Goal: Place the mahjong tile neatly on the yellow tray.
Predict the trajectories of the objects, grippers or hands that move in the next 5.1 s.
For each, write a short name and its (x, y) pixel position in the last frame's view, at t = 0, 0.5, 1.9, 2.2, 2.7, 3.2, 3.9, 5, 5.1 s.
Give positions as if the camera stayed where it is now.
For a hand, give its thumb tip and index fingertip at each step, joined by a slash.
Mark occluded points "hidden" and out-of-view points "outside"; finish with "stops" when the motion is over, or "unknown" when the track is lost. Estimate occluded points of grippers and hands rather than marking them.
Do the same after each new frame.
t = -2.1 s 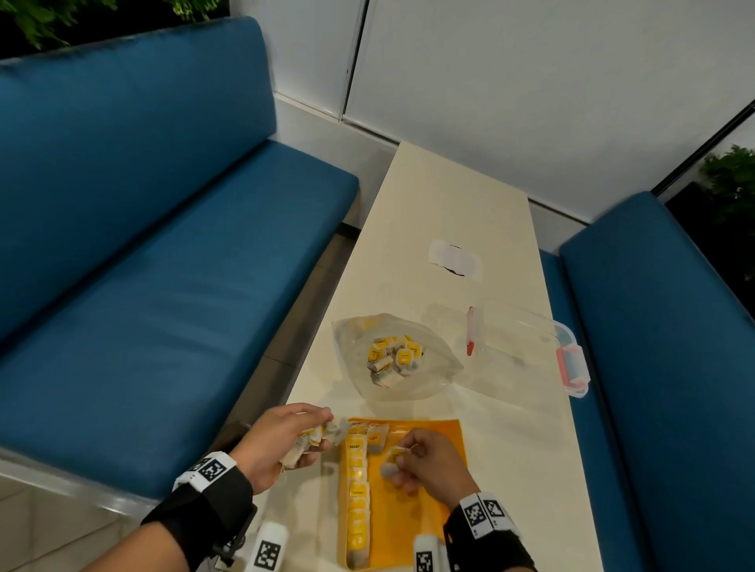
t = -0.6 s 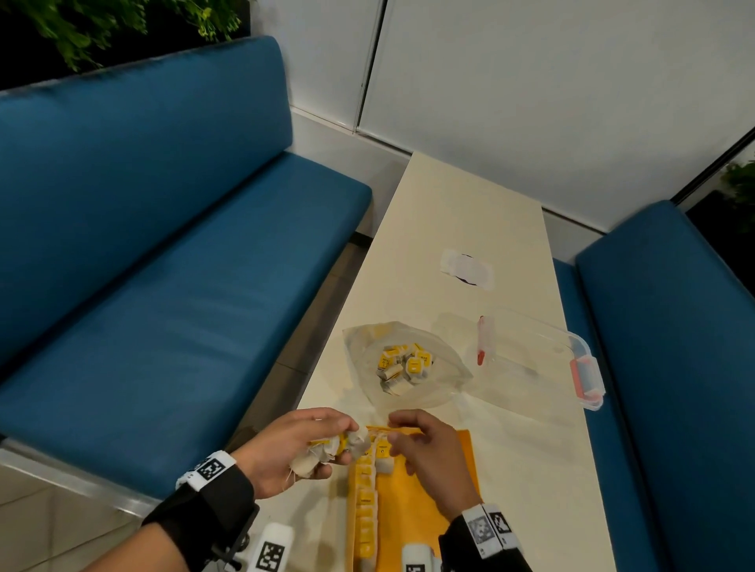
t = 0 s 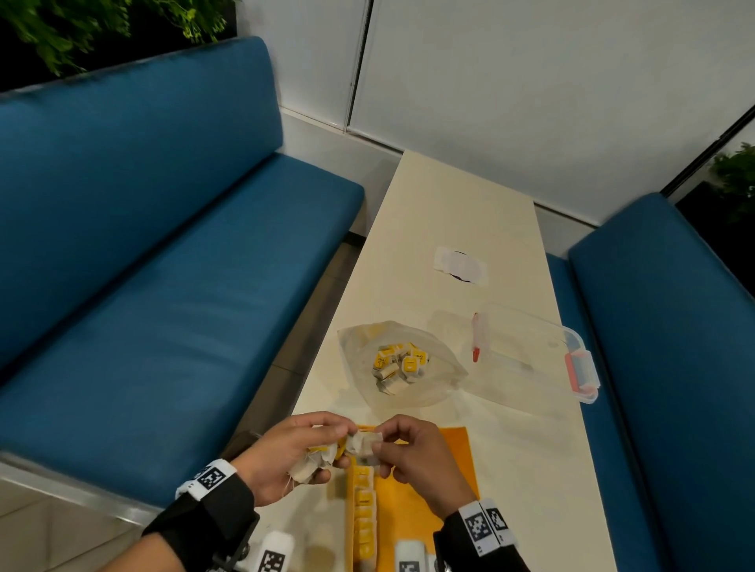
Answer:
bunch of yellow-and-white tea bags: (319, 458) (324, 454) (319, 425) (320, 429) (329, 438) (332, 438) (312, 444) (310, 437) (306, 441)
yellow-and-white tea bag: (365, 443) (365, 443) (400, 452) (396, 470) (384, 468) (381, 464) hidden (381, 463) (381, 463)
yellow-and-white tea bag: hidden hidden hidden hidden hidden hidden (333, 430) (363, 411) (369, 423)
left hand: (346, 428)/(357, 431) (363, 432)/(357, 429) (348, 429)/(344, 431) (350, 434)/(344, 436) (359, 449)/(347, 442) (360, 448)/(349, 441) (328, 391)/(348, 424) (347, 431)/(348, 421) (341, 429)/(342, 422)
right hand: (375, 447)/(375, 444) (380, 435)/(370, 430) (406, 456)/(405, 453) (404, 474)/(403, 469) (389, 471)/(393, 466) (388, 462)/(389, 456) (335, 442)/(341, 425) (376, 409)/(379, 412) (378, 420)/(382, 422)

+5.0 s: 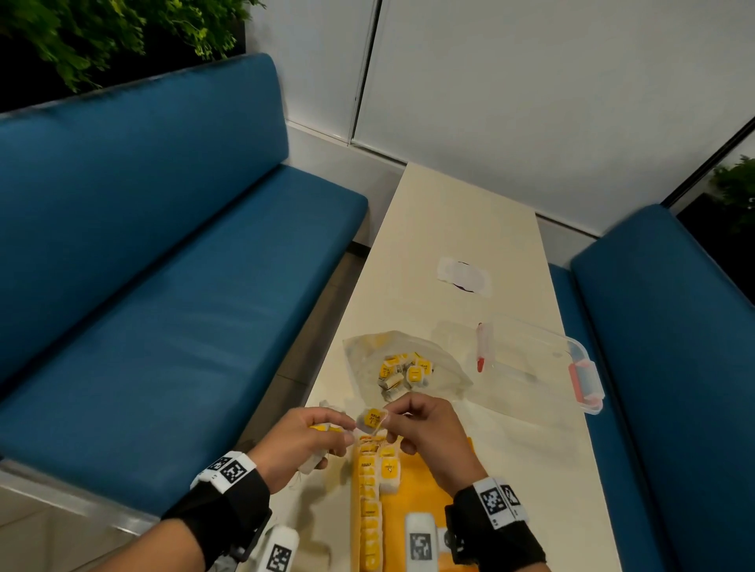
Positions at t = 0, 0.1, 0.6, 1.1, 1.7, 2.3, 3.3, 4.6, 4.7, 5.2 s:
bunch of yellow-and-white tea bags: (317, 446) (313, 450) (315, 472) hidden hidden (322, 451) (345, 457) (339, 470) stops
yellow-and-white tea bag: (370, 420) (376, 433) (390, 464) (391, 488) (385, 480) stops
yellow-and-white tea bag: hidden hidden hidden hidden hidden hidden (357, 437) (374, 446) (382, 443) (375, 424)
left hand: (353, 440)/(354, 430) (347, 439)/(348, 432) (345, 445)/(342, 448) (371, 465)/(355, 468) (370, 471)/(353, 465) (343, 456)/(351, 458) (369, 444)/(370, 403) (359, 473)/(362, 451) (357, 476)/(360, 456) (354, 484)/(358, 463)
right hand: (382, 419)/(385, 421) (384, 430)/(389, 431) (402, 462)/(405, 463) (400, 482)/(401, 481) (395, 474)/(395, 474) (385, 445)/(388, 443) (368, 435)/(367, 422) (391, 447)/(377, 439) (393, 445)/(372, 431) (385, 422)/(385, 421)

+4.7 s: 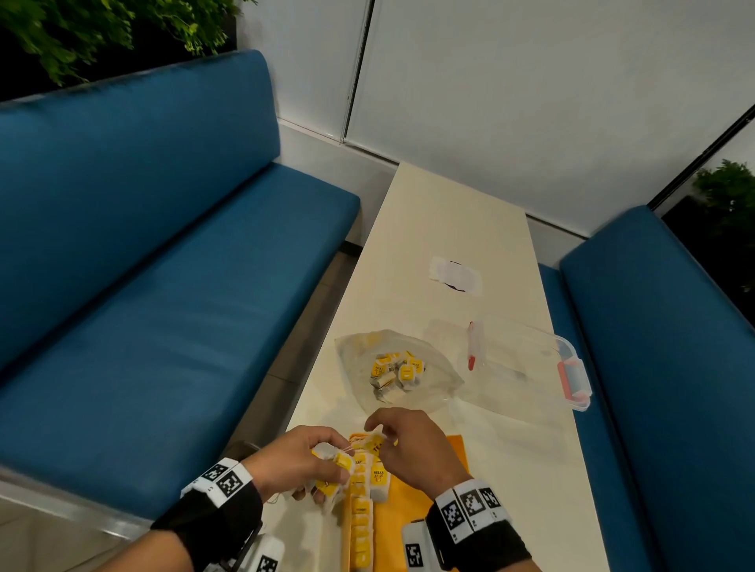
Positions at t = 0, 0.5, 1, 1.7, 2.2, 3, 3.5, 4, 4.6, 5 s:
bunch of yellow-and-white tea bags: (333, 471) (331, 473) (326, 469) (329, 473) (339, 477) (341, 478) (349, 463) (344, 465) (304, 441) (307, 467)
yellow-and-white tea bag: (374, 441) (367, 422) (397, 413) (399, 480) (383, 492) (378, 483) stops
yellow-and-white tea bag: hidden hidden hidden hidden hidden hidden (363, 453) (368, 441) (390, 444) (399, 476)
left hand: (350, 475)/(352, 454) (346, 482)/(351, 462) (339, 475)/(342, 456) (343, 479)/(346, 460) (354, 488)/(357, 466) (357, 489)/(361, 467) (371, 475)/(371, 449) (367, 467)/(366, 446) (328, 449)/(326, 448) (329, 492)/(325, 474)
right hand: (385, 443)/(365, 429) (377, 420)/(378, 419) (405, 422)/(410, 420) (404, 480)/(410, 472) (394, 496)/(395, 486) (388, 486)/(388, 474) (367, 457)/(371, 454) (376, 437)/(381, 437) (403, 448)/(406, 447) (406, 474)/(411, 474)

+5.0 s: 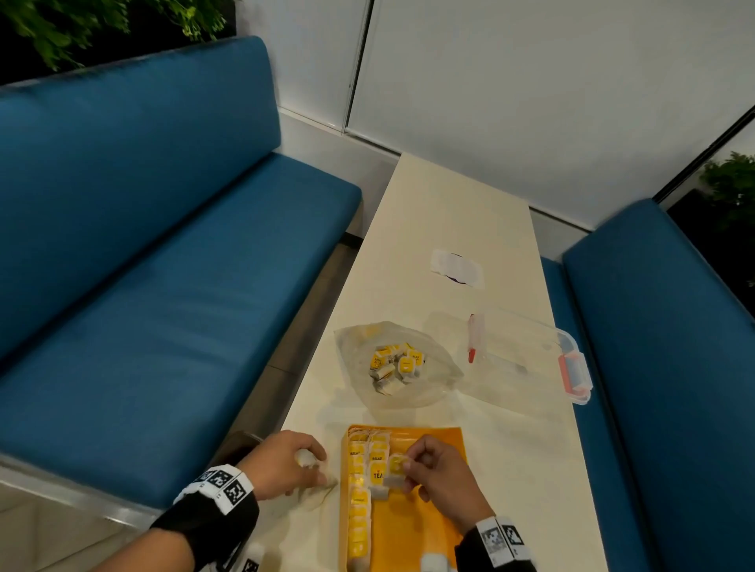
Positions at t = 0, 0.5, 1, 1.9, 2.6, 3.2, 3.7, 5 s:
bunch of yellow-and-white tea bags: (306, 458) (307, 454) (321, 458) (325, 457) (350, 430) (338, 435) (337, 442) (326, 449)
yellow-and-white tea bag: (398, 467) (384, 501) (378, 493) (384, 486) stops
yellow-and-white tea bag: (317, 489) (323, 482) (356, 455) (364, 444) (384, 440) (394, 469) (382, 506) (382, 499)
left hand: (327, 483)/(323, 464) (325, 470)/(316, 467) (358, 452)/(349, 449) (368, 432)/(362, 441) (379, 447)/(373, 439) (361, 444)/(359, 444) (353, 458)/(362, 429) (343, 389)/(362, 414)
right hand: (404, 466)/(409, 465) (390, 493)/(394, 491) (385, 485)/(387, 481) (373, 449)/(366, 445) (388, 435)/(390, 435) (400, 459)/(404, 462) (386, 505)/(388, 500) (382, 445)/(379, 435)

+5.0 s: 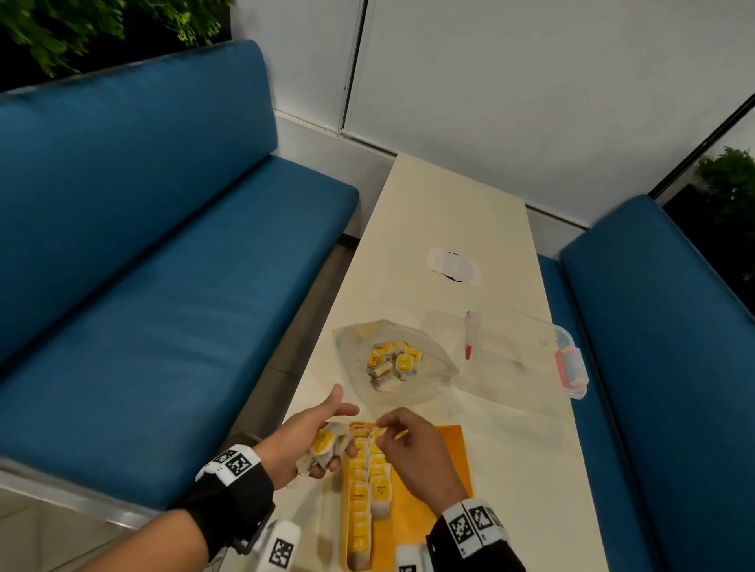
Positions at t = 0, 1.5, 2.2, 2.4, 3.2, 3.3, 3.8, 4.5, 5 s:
bunch of yellow-and-white tea bags: (324, 446) (338, 427) (347, 412) (347, 415) (338, 433) (336, 431) hidden hidden hidden
yellow-and-white tea bag: hidden (360, 402) (365, 402) (367, 403) (391, 421) (398, 426) (389, 496) (379, 524) (379, 514)
yellow-and-white tea bag: hidden hidden hidden hidden (352, 424) (352, 422) (359, 432) (363, 438) (364, 440)
left hand: (340, 387)/(360, 411) (362, 410)/(370, 412) (375, 426)/(370, 408) (378, 433)/(372, 418) (347, 412)/(348, 423) (346, 412)/(349, 421) (352, 420)/(353, 427) (358, 427)/(357, 435) (359, 429)/(358, 436)
right hand: (380, 441)/(377, 432) (367, 393)/(372, 397) (378, 401)/(379, 391) (378, 395)/(383, 395) (396, 417)/(402, 418) (402, 423)/(406, 422) (403, 478)/(402, 479) (394, 507)/(387, 504) (384, 496)/(383, 490)

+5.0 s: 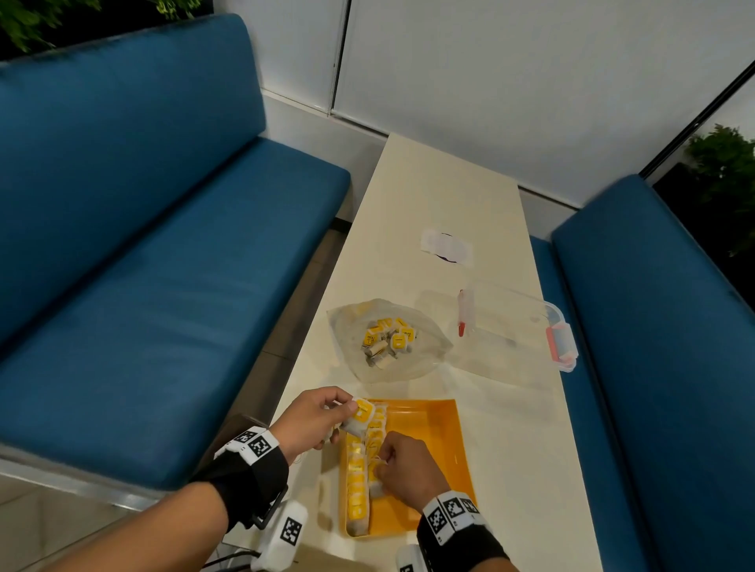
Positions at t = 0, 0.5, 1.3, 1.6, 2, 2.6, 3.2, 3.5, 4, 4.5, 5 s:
yellow-and-white tea bag: (376, 476) (370, 457) stops
yellow-and-white tea bag: (361, 414) (368, 410) (382, 417) (392, 462) (381, 489) (374, 482) (367, 469) stops
yellow-and-white tea bag: hidden hidden (329, 406) (332, 413) (333, 412) (332, 411) (314, 414) (335, 419) (367, 400) (364, 399) (387, 406)
left hand: (355, 404)/(355, 411) (360, 400)/(362, 405) (354, 413)/(353, 409) (357, 430)/(356, 406) (356, 433)/(348, 389) (353, 428)/(351, 393) (314, 358)/(339, 379) (345, 359)/(367, 403) (362, 411)/(361, 407) (363, 401)/(365, 399) (351, 401)/(352, 396)
right hand: (381, 467)/(380, 462) (377, 417)/(384, 410) (392, 415)/(394, 416) (398, 457)/(400, 457) (387, 484)/(390, 482) (380, 466)/(382, 468) (371, 418)/(373, 408) (344, 415)/(337, 394) (369, 400)/(370, 394) (371, 393)/(375, 393) (391, 400)/(397, 400)

